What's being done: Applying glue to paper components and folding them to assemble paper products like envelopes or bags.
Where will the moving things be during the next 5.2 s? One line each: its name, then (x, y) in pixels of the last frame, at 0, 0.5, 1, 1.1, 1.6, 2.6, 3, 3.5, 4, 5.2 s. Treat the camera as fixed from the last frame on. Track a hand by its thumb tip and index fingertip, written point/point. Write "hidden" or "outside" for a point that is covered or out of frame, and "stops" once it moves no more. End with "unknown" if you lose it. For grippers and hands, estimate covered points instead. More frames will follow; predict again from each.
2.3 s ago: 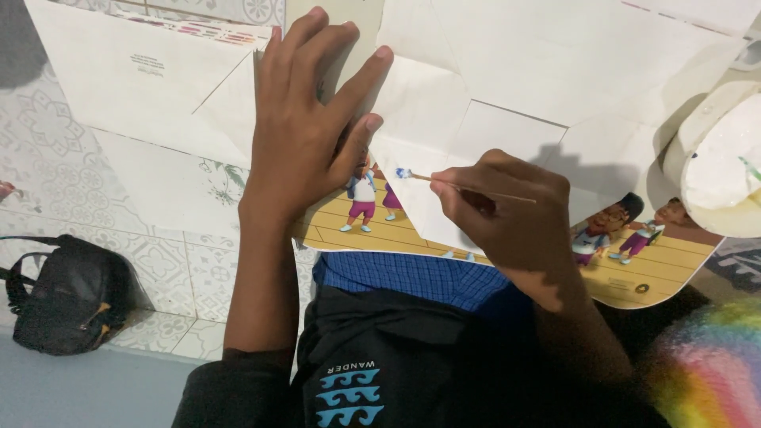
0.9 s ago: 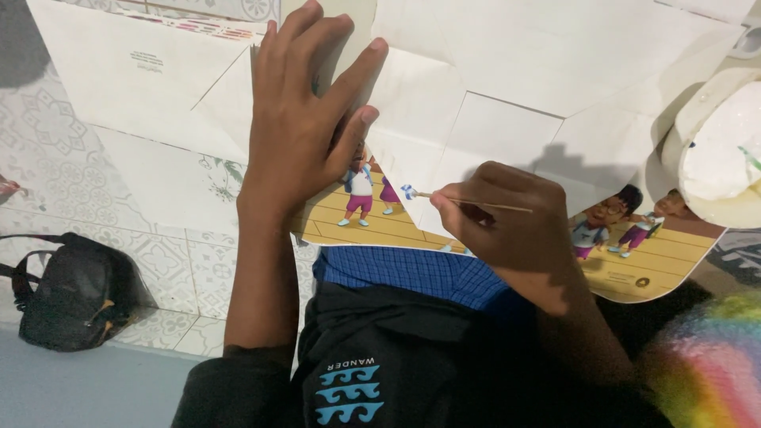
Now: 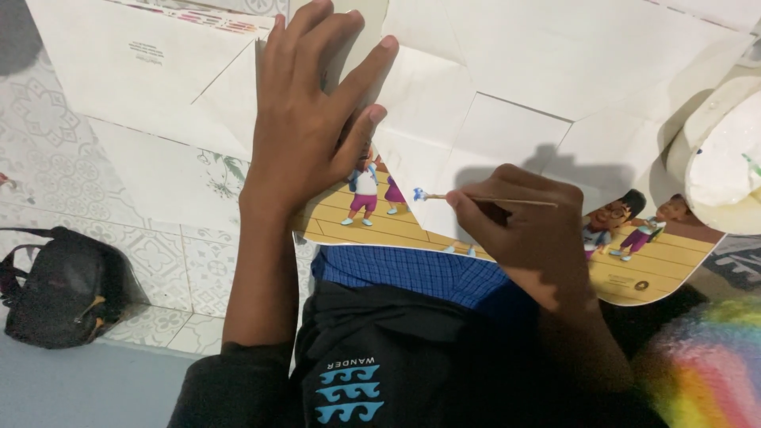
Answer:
thin wooden glue brush with blue tip: (485, 200) (480, 199) (480, 197) (484, 202) (488, 202) (483, 228) (474, 232) (470, 230) (472, 228) (470, 220)
right hand: (457, 194)/(461, 197) (454, 196)/(457, 204) (452, 191)/(456, 199) (453, 198)/(460, 205) (455, 199)/(459, 197) (458, 214)/(452, 210) (453, 223)/(448, 213) (448, 216)/(454, 218) (462, 227)/(450, 211) (454, 211)/(445, 200)

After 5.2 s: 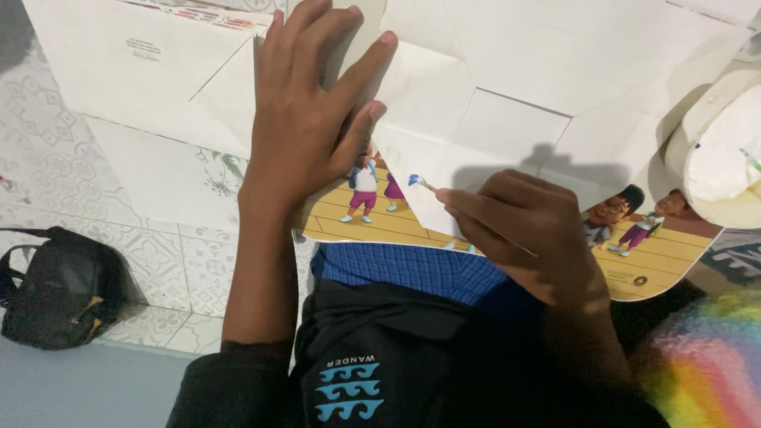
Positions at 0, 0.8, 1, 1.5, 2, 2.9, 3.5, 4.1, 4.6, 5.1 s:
thin wooden glue brush with blue tip: (473, 216) (462, 192) (475, 208) (462, 203) (461, 202) (580, 224) outside outside (503, 201) (470, 192)
right hand: (457, 207)/(448, 197) (442, 179)/(433, 175) (453, 189)/(448, 192) (442, 192)/(436, 190) (444, 188)/(439, 185) (621, 246)/(629, 234) outside outside (465, 193)/(467, 188) (439, 189)/(437, 182)

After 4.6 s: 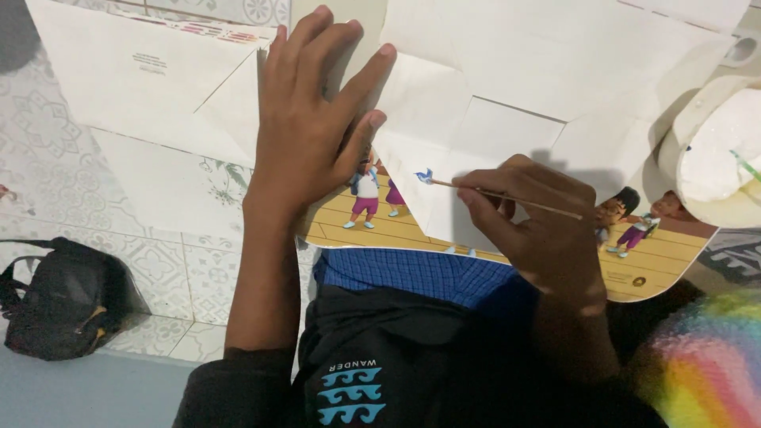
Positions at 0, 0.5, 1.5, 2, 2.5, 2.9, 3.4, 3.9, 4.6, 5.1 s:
thin wooden glue brush with blue tip: (499, 196) (467, 188) (483, 192) (472, 196) (463, 181) (483, 209) (479, 210) (469, 213) (753, 203) outside
right hand: (462, 190)/(465, 185) (437, 186)/(435, 179) (446, 184)/(450, 175) (440, 191)/(442, 187) (434, 177)/(435, 171) (448, 204)/(459, 212) (450, 206)/(454, 208) (443, 207)/(447, 208) outside/(747, 229) outside

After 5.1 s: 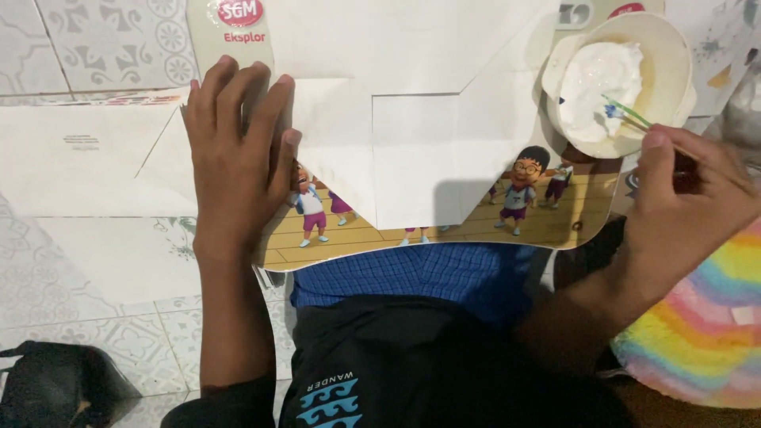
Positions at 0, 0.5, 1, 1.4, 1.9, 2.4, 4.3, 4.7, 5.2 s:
thin wooden glue brush with blue tip: (678, 146) (649, 143) (639, 141) (647, 142) (650, 144) (664, 137) (601, 136) stops
white paper bag with floral print: (413, 78) (413, 78) (413, 78) (413, 78) (413, 78) (413, 78) (413, 78) (416, 98) (417, 103)
left hand: (297, 124)/(290, 82) (301, 123)/(291, 87) (299, 122)/(290, 90) (297, 122)/(289, 92) (299, 124)/(291, 94) (298, 126)/(292, 94) (304, 134)/(295, 102) (299, 153)/(294, 122) (301, 161)/(292, 140)
right hand: (660, 133)/(664, 126) (627, 127)/(629, 121) (619, 124)/(620, 122) (627, 119)/(630, 121) (631, 121)/(627, 125) (644, 120)/(645, 113) (612, 275)/(607, 239) (457, 237)/(442, 218) (453, 252)/(436, 220)

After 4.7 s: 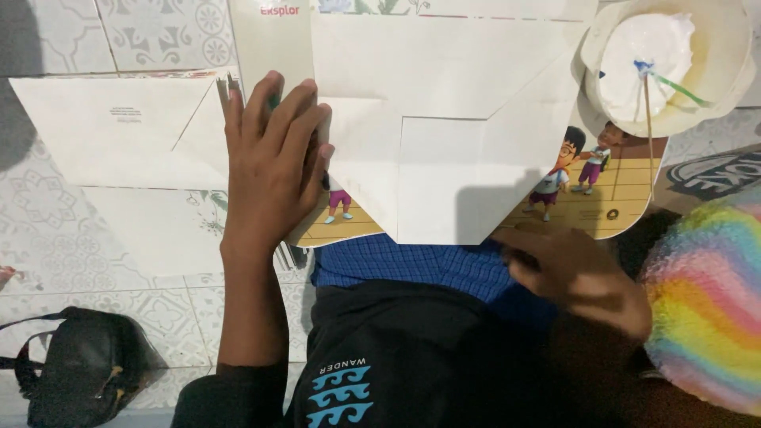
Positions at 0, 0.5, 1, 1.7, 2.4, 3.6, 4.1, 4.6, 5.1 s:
white paper bag with floral print: (446, 90) (446, 94) (442, 84) (436, 81) (440, 84) (436, 84) (439, 85) (440, 82) (444, 74)
left hand: (328, 142)/(324, 112) (330, 151)/(322, 130) (321, 144)/(342, 105) (375, 172)/(340, 105) (369, 157)/(337, 106) (377, 218)/(339, 147) (383, 208)/(370, 146) (403, 210)/(383, 143) (422, 165)/(425, 104)
right hand: (483, 234)/(468, 214) (478, 248)/(462, 216) (464, 242)/(457, 196) (440, 206)/(445, 181) (393, 196)/(391, 148) (384, 185)/(399, 116) (386, 182)/(400, 117) (419, 179)/(446, 114) (426, 174)/(452, 112)

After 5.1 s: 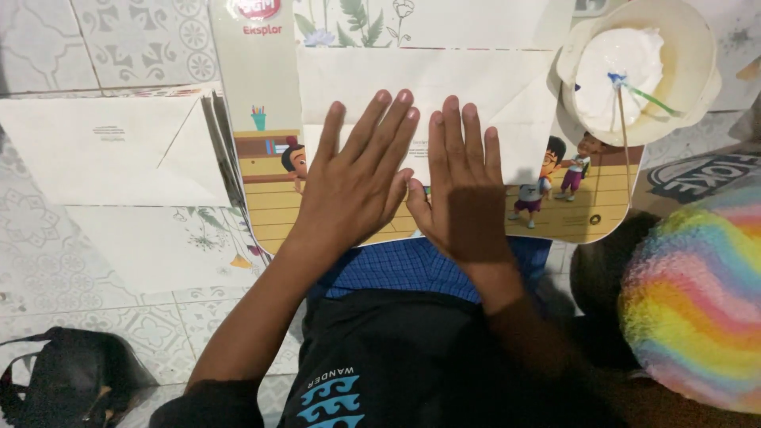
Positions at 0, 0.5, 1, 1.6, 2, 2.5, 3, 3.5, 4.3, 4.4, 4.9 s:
left hand: (409, 170)/(409, 109) (411, 172)/(402, 99) (426, 166)/(429, 100) (448, 165)/(476, 110) (455, 161)/(477, 103) (449, 161)/(483, 102) (468, 165)/(480, 99) (477, 175)/(477, 99) (480, 176)/(474, 95) (480, 174)/(481, 103) (478, 176)/(489, 108)
right hand: (414, 178)/(437, 115) (422, 174)/(465, 113) (428, 176)/(458, 116) (443, 187)/(474, 126) (454, 195)/(489, 143) (455, 200)/(495, 150) (466, 209)/(509, 162) (457, 213)/(503, 164) (473, 213)/(516, 173) (463, 208)/(504, 161) (455, 201)/(496, 154)

